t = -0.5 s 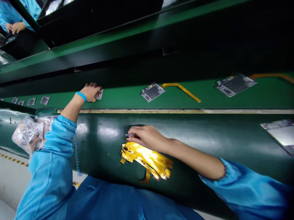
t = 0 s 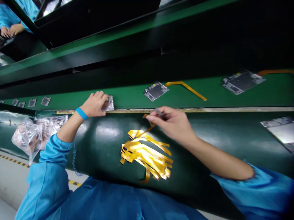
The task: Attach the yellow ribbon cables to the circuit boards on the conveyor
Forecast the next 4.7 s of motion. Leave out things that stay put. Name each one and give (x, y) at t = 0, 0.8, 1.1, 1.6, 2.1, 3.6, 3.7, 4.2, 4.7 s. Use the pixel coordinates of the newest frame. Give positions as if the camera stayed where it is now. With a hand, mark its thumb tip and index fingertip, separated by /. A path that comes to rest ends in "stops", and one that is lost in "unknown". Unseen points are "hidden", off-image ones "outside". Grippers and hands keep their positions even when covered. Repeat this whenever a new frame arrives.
small circuit board with silver shield: (108, 103) (123, 122) (124, 123) (122, 121) stops
small dark stick tool: (159, 113) (148, 116) (144, 116) (138, 116) (138, 115) (136, 115) (136, 115) (136, 117) (138, 118)
left hand: (103, 110)/(106, 98) (123, 127)/(126, 120) (124, 126)/(127, 121) (122, 130)/(124, 124) (122, 137)/(124, 125) (123, 141)/(127, 127) (123, 141)/(127, 127) (123, 141)/(128, 128) (125, 142)/(129, 130)

